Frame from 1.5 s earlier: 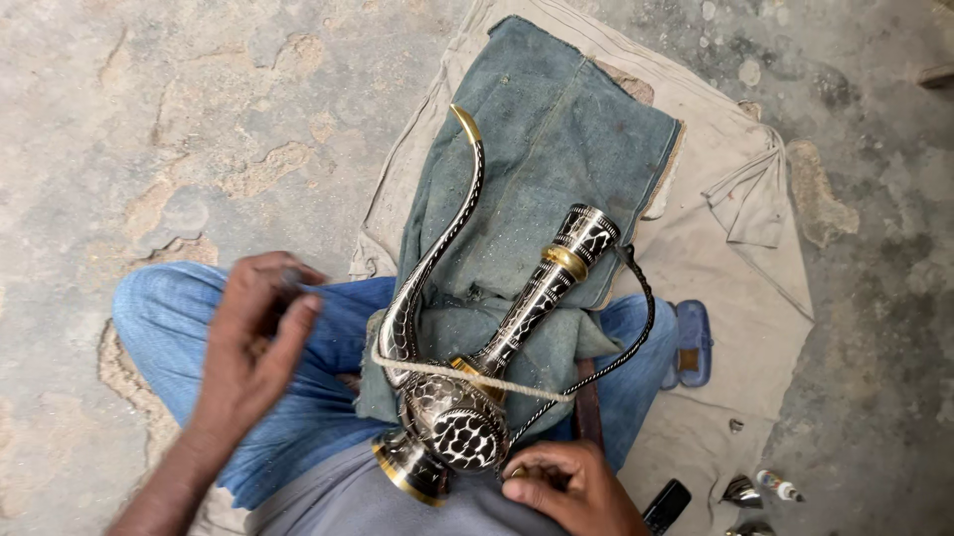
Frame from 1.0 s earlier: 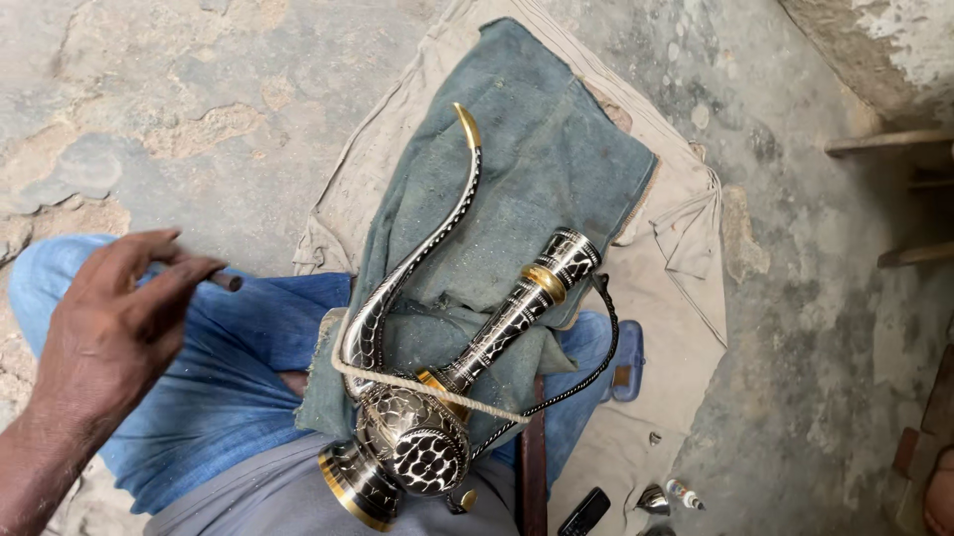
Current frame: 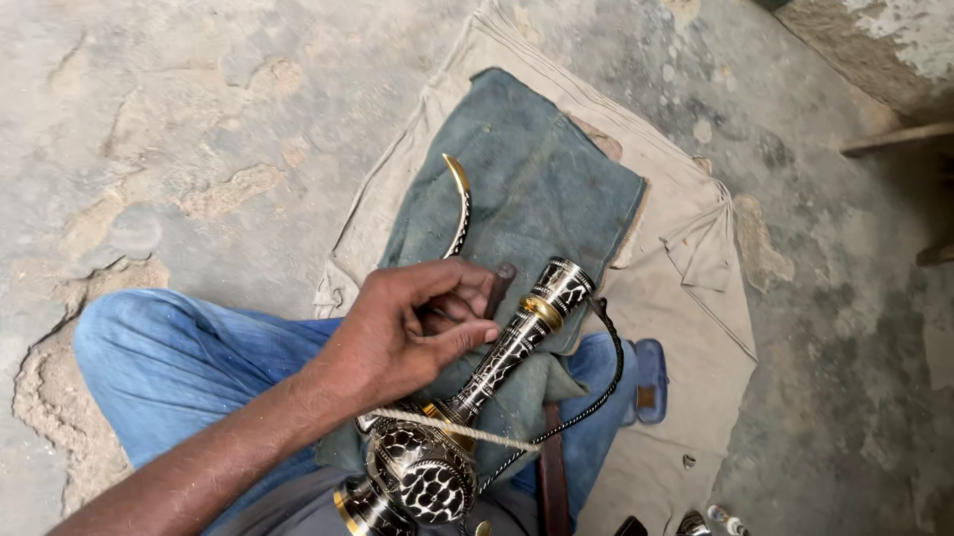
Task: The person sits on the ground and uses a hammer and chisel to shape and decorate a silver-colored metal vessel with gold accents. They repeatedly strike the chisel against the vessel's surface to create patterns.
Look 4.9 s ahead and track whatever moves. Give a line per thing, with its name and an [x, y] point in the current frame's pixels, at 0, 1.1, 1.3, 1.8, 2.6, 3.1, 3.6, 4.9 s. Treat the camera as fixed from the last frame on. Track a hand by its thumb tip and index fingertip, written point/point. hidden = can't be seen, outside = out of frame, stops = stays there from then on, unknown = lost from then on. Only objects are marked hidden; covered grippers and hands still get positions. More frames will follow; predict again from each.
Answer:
small metal chisel: [496, 293] [488, 287] [501, 330] [546, 365] [549, 372] [548, 371] [551, 371] [557, 370]
wooden mallet stick: [553, 481] [553, 481] [553, 481] [645, 485] [773, 431] [742, 427] [748, 418] [808, 414]
left hand: [490, 337]/[497, 298] [491, 327]/[495, 286] [490, 367]/[504, 331] [528, 392]/[562, 350] [532, 396]/[560, 355] [528, 393]/[560, 354] [532, 391]/[564, 351] [541, 389]/[575, 352]
right hand: [531, 369]/[553, 348] [694, 460]/[725, 434] [608, 492]/[638, 455] [602, 513]/[610, 459] [631, 481]/[675, 398] [635, 480]/[671, 400] [647, 474]/[676, 403] [657, 470]/[696, 409]

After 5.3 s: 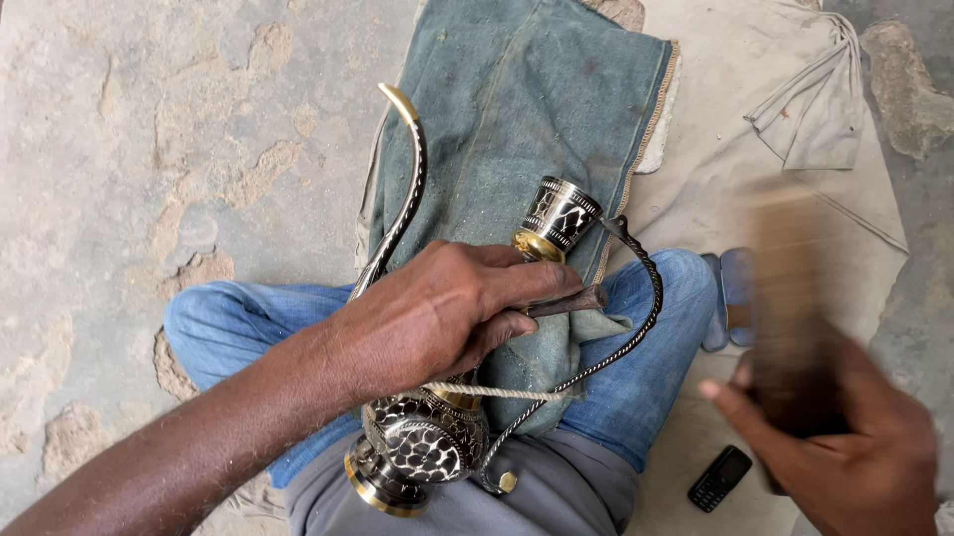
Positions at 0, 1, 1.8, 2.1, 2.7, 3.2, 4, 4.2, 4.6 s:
small metal chisel: [560, 304] [549, 304] [548, 301] [545, 302] [517, 243] [490, 228] stops
wooden mallet stick: [790, 328] [850, 352] [867, 305] [875, 295] [915, 258] [749, 152] outside [707, 13] [763, 23]
left hand: [540, 330]/[582, 283] [532, 331]/[564, 278] [532, 334]/[568, 274] [525, 335]/[564, 277] [513, 289]/[525, 236] [502, 278]/[484, 228] [509, 278]/[496, 214] stops
right hand: [718, 394]/[751, 320] [748, 388]/[779, 331] [761, 370]/[791, 318] [758, 375]/[783, 307] [797, 364]/[836, 300] [810, 252]/[812, 169] [788, 142]/[752, 76] [794, 135]/[754, 51] [816, 183]/[779, 98]

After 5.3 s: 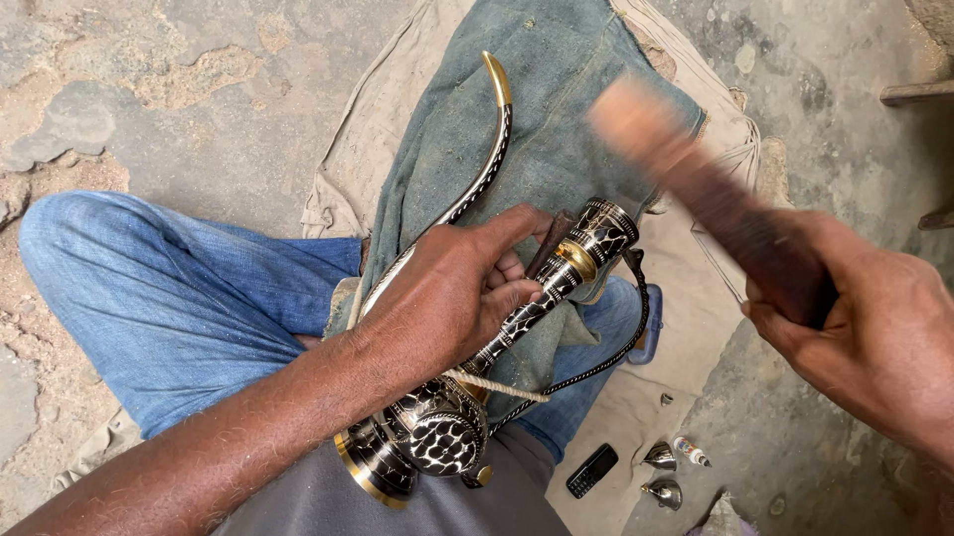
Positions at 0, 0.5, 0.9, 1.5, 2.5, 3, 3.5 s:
small metal chisel: [546, 249] [551, 250] [564, 228] [581, 224] [598, 239] stops
wooden mallet stick: [718, 204] [813, 152] [800, 187] [758, 203] [763, 279] [843, 215] [756, 258]
left hand: [542, 298]/[559, 235] [537, 296]/[560, 236] [554, 275]/[572, 213] [578, 271]/[588, 217] [585, 280]/[618, 217] [581, 280]/[610, 220] [581, 277]/[614, 213]
right hand: [768, 318]/[768, 250] [778, 267]/[806, 197] [770, 301]/[793, 254] [800, 308]/[818, 236] [811, 345]/[838, 273] [814, 337]/[830, 282] [808, 340]/[827, 276]

